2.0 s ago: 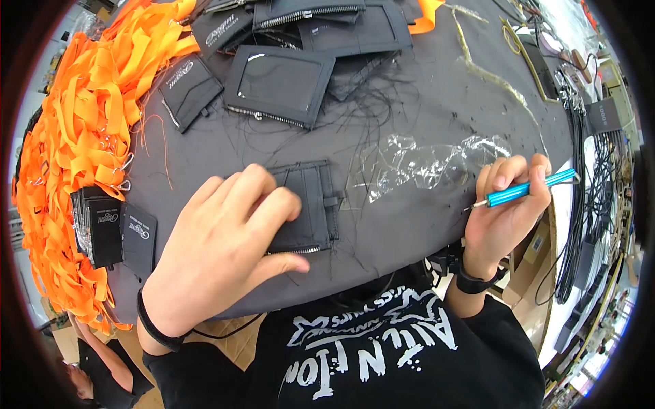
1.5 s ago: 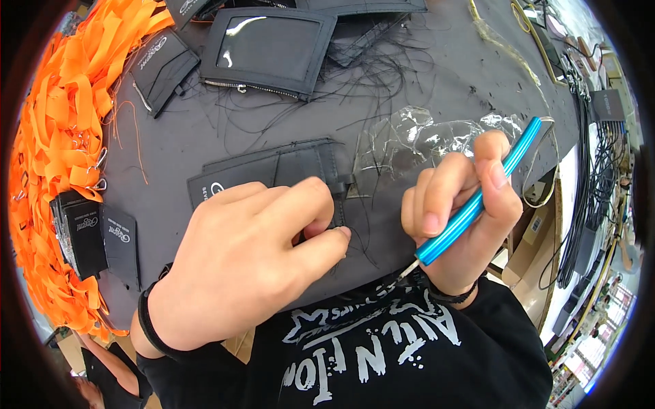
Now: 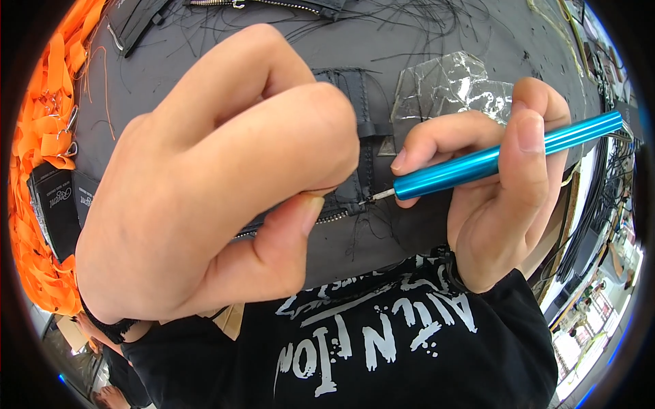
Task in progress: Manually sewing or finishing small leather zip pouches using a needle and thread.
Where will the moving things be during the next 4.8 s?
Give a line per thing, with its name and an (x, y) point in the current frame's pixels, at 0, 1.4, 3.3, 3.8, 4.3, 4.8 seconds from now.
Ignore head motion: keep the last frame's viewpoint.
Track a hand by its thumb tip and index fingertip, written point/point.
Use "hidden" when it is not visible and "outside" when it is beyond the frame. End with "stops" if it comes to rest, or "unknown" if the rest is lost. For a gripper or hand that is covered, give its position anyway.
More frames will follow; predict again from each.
blue thread burner pen: (491, 162) (497, 154) (523, 125) (500, 100) (497, 99) (549, 140)
black leather zip pouch: (292, 153) (289, 151) (291, 177) stops
black leather zip pouch: (305, 143) (301, 141) (318, 168) (312, 170) stops
left hand: (281, 217)/(262, 182) (323, 189)/(306, 169) (340, 108)/(327, 91) (341, 62)/(308, 68) (329, 58)/(301, 75) (347, 131)/(366, 88)
right hand: (529, 111)/(487, 82) (526, 91)/(496, 67) (584, 105)/(552, 83) (562, 75)/(505, 64) (568, 66)/(504, 58) (595, 129)/(570, 110)

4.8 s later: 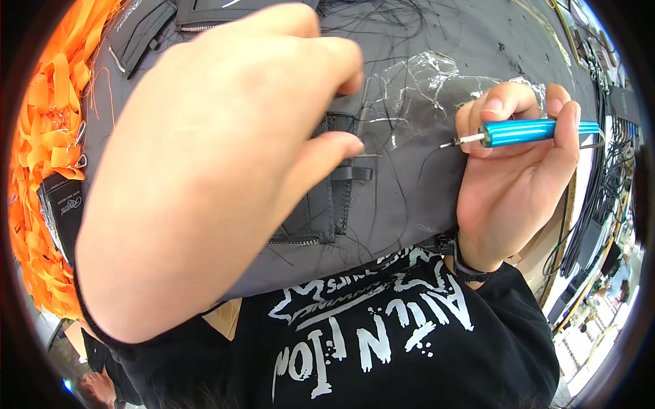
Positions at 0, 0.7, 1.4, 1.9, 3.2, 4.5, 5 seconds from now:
blue thread burner pen: (527, 130) (477, 96) (470, 92) (528, 152) (481, 145) (502, 154) (537, 171)
black leather zip pouch: (285, 184) (285, 184) (285, 184) (257, 180) (269, 188) (254, 176) (248, 150)
black leather zip pouch: (302, 176) (302, 176) (302, 176) (274, 157) hidden hidden (286, 147)
left hand: (323, 137)/(335, 98) (316, 97)/(292, 99) (318, 177)/(316, 119) (315, 243)/(359, 185) (291, 179)/(290, 124) (252, 222)/(268, 84) (229, 196)/(249, 73)
right hand: (577, 113)/(546, 96) (547, 67)/(472, 82) (545, 68)/(450, 80) (563, 108)/(528, 79) (538, 107)/(479, 42) (544, 106)/(499, 73) (575, 142)/(547, 128)

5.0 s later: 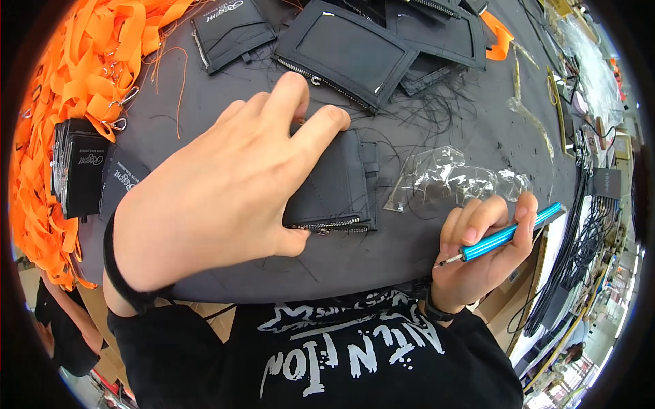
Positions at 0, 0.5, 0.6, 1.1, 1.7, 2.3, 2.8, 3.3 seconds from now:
blue thread burner pen: (507, 235) (518, 244) (508, 235) (453, 193) (417, 204) (411, 208) (414, 224) (356, 215)
black leather zip pouch: (312, 182) (366, 170) (365, 164) stops
black leather zip pouch: (323, 184) (323, 184) (323, 184) (323, 184) (323, 184) (323, 184) (333, 172) (303, 164)
left hand: (277, 212)/(333, 126) (298, 215)/(334, 143) (264, 191)/(274, 138) (307, 212)/(308, 195) (277, 213)/(276, 195) (260, 211)/(256, 188) (253, 218)/(241, 186) (231, 204)/(227, 189)
right hand: (538, 216)/(519, 206) (554, 228)/(534, 217) (550, 219)/(527, 204) (512, 177)/(465, 157) (463, 207)/(436, 174) (444, 212)/(435, 180) (467, 238)/(434, 196) (364, 217)/(377, 187)

